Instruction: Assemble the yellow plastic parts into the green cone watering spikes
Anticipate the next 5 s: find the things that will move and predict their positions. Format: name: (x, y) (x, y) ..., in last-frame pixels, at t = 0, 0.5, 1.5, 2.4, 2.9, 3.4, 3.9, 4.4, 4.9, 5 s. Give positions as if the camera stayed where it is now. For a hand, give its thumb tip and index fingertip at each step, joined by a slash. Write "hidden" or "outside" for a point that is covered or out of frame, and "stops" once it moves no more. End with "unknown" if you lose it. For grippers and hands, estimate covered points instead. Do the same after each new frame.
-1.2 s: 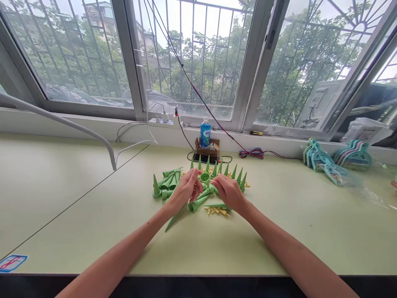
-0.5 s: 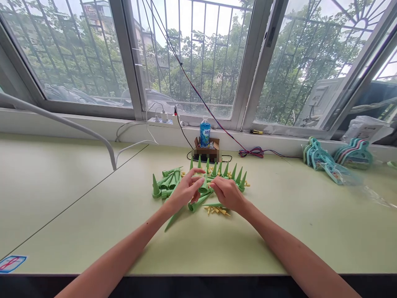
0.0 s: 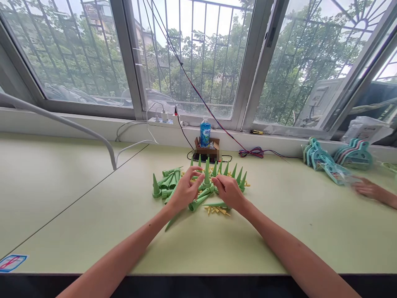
green cone watering spike: (207, 176) (203, 181) (201, 180) (208, 174) (203, 181) (206, 180) (204, 178) (203, 185) (208, 175) (208, 176)
left hand: (204, 175)/(203, 172) (205, 174)/(205, 176) (200, 168)/(204, 176) (207, 179)/(204, 171) (205, 173)/(205, 177) (210, 186)/(207, 172) (201, 170)/(205, 175) (205, 177)/(206, 178) (209, 182)/(207, 172) (206, 176)/(204, 173)

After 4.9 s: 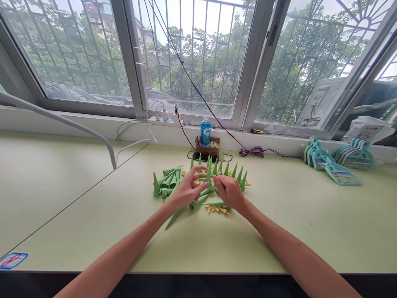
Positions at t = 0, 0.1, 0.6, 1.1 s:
green cone watering spike: (209, 175) (209, 175) (204, 182) (208, 178)

